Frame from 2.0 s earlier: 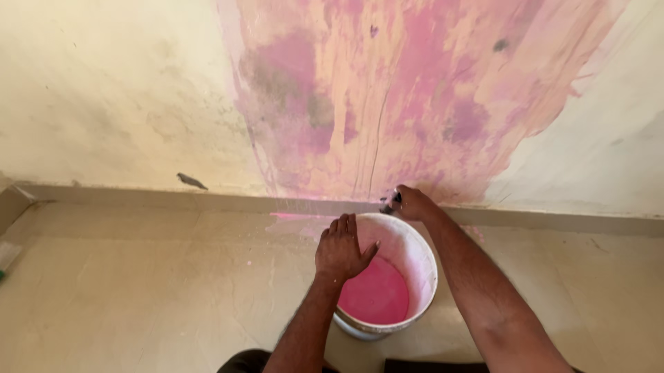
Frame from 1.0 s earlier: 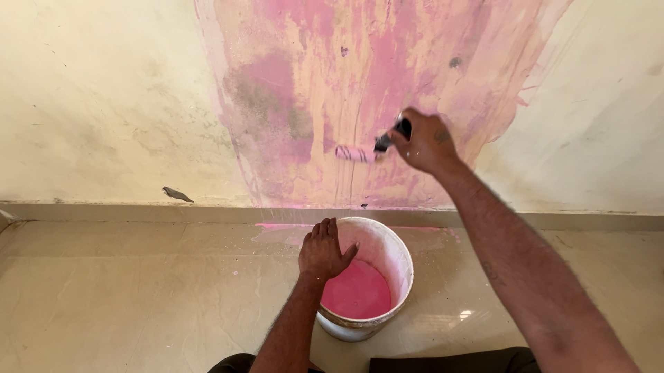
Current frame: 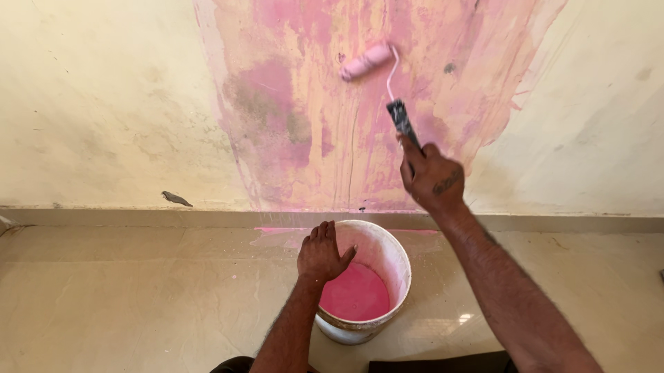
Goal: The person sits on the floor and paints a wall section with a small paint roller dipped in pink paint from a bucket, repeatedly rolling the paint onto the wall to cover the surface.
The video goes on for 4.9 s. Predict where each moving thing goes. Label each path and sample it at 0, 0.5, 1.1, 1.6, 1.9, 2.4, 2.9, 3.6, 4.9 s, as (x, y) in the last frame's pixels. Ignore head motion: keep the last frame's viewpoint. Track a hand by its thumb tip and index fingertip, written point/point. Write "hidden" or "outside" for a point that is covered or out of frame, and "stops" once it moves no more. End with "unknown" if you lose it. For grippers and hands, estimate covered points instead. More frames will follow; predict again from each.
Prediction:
small paint roller with black handle: (392, 98) (408, 172) (380, 181) (393, 185) (448, 188) (406, 186) (371, 186) (395, 187) outside
left hand: (354, 248)/(328, 223) (356, 247)/(329, 220) (358, 245)/(331, 219) (355, 248)/(328, 220) (357, 248)/(331, 221) (359, 250)/(331, 221) (355, 250)/(327, 221) (398, 230)/(391, 238) (368, 30)/(352, 48)
right hand: (405, 158)/(401, 134) (418, 220)/(414, 200) (415, 208)/(412, 187) (433, 213)/(425, 190) (484, 221)/(482, 198) (440, 220)/(439, 197) (384, 229)/(390, 218) (405, 234)/(408, 225) (401, 258)/(420, 226)

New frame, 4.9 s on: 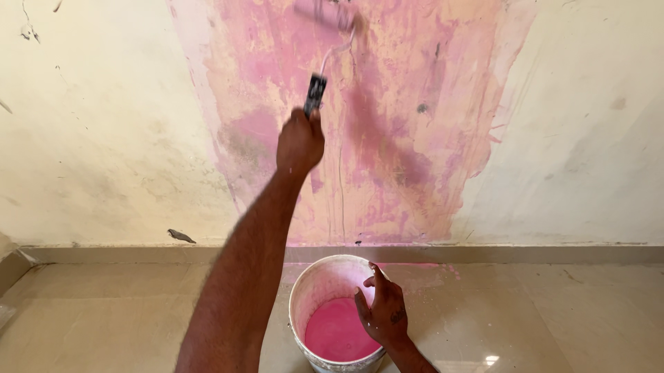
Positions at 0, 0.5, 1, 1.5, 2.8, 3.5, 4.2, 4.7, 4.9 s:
small paint roller with black handle: (321, 73) (292, 200) (283, 209) (320, 143) (311, 212) (309, 188) (227, 191) (335, 154) (352, 150)
left hand: (316, 112)/(307, 124) (281, 227)/(270, 230) (272, 236)/(263, 239) (303, 171)/(291, 175) (290, 227)/(282, 221) (285, 205)/(277, 197) (206, 214)/(193, 213) (313, 176)/(302, 171) (329, 172)/(315, 167)
right hand: (357, 292)/(373, 264) (349, 298)/(363, 269) (344, 299)/(356, 270) (350, 296)/(362, 268) (349, 293)/(351, 283) (346, 294)/(349, 282) (339, 299)/(341, 284) (354, 298)/(355, 282) (355, 299)/(356, 283)

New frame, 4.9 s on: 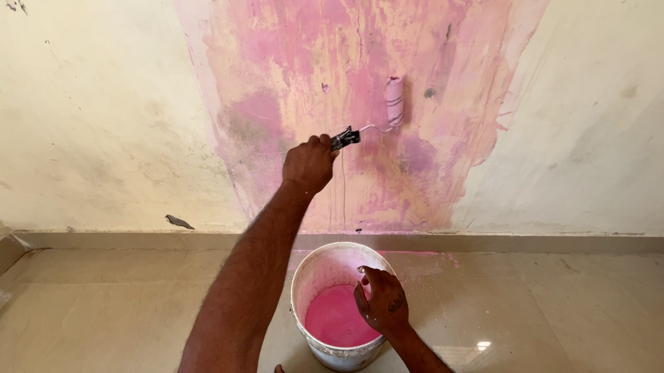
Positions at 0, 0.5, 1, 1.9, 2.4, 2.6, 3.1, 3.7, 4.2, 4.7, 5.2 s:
small paint roller with black handle: (360, 132) (264, 154) (231, 181) (359, 192) (285, 226) (274, 241) (287, 215) (320, 110) (300, 87) (287, 199) (274, 242)
left hand: (335, 154)/(320, 149) (241, 176)/(228, 173) (211, 204)/(197, 201) (339, 207)/(328, 201) (268, 241)/(259, 236) (259, 256)/(249, 254) (274, 237)/(265, 239) (305, 138)/(291, 139) (295, 120)/(287, 125) (285, 225)/(277, 228) (276, 258)/(268, 270)

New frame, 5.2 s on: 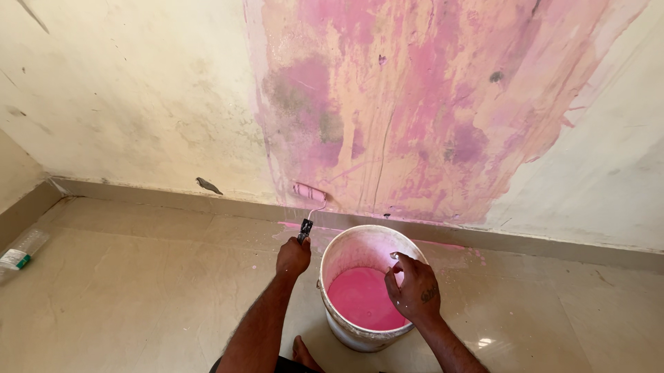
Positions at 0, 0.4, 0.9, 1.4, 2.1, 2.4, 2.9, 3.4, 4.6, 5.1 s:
small paint roller with black handle: (308, 219) (320, 204) (359, 164) (380, 79) (341, 161) (316, 202) (320, 208) (396, 202) (386, 197) (366, 198)
left hand: (309, 235)/(299, 246) (322, 223)/(317, 233) (356, 192)/(349, 205) (372, 118)/(364, 122) (331, 188)/(323, 179) (308, 227)/(298, 223) (306, 230)/(298, 221) (375, 217)/(367, 207) (365, 214)/(359, 202) (346, 215)/(337, 206)
right hand: (390, 272)/(393, 255) (392, 275)/(395, 257) (401, 277)/(403, 261) (403, 276)/(405, 259) (403, 271)/(405, 255) (398, 270)/(400, 253) (399, 274)/(402, 257) (408, 273)/(411, 256) (395, 265)/(398, 249) (403, 273)/(406, 255)

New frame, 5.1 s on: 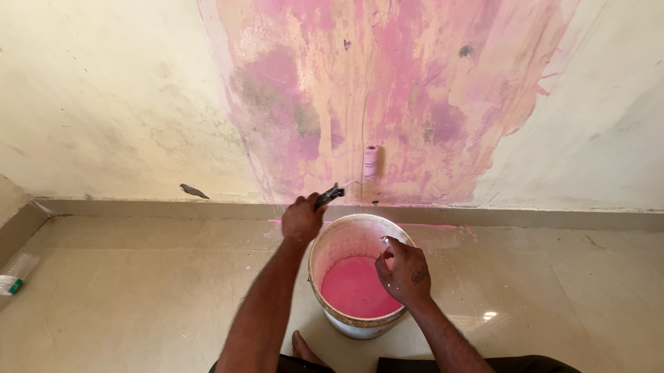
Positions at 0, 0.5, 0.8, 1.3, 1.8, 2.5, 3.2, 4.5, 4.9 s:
small paint roller with black handle: (343, 188) (283, 194) (285, 189) (295, 113) (287, 133) (284, 201) (287, 210) (320, 90) (306, 176)
left hand: (325, 207)/(317, 198) (270, 218)/(260, 210) (276, 215)/(270, 216) (287, 149)/(289, 157) (286, 164)/(291, 172) (284, 225)/(286, 233) (287, 231)/(289, 246) (311, 126)/(305, 131) (301, 203)/(297, 206)

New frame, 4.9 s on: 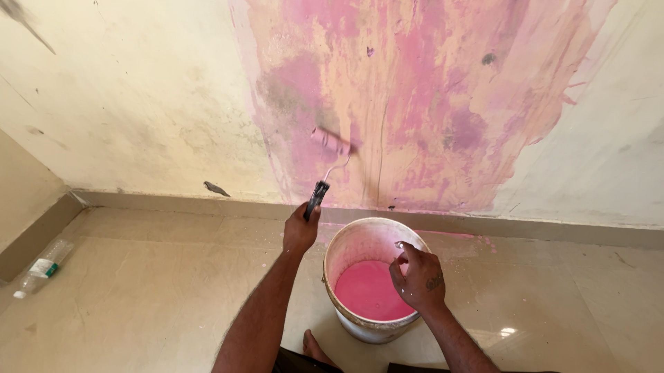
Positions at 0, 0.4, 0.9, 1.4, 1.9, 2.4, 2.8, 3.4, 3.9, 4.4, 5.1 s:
small paint roller with black handle: (324, 180) (305, 209) (317, 184) (318, 112) (326, 160) (326, 196) (323, 209) (323, 204) (324, 191) (312, 129) (316, 177)
left hand: (319, 206)/(314, 209) (303, 229)/(298, 234) (311, 209)/(309, 217) (311, 146)/(315, 155) (319, 188)/(327, 194) (319, 222)/(321, 228) (316, 232)/(318, 237) (317, 226)/(313, 229) (316, 215)/(313, 219) (305, 159)/(305, 166) (308, 203)/(304, 206)

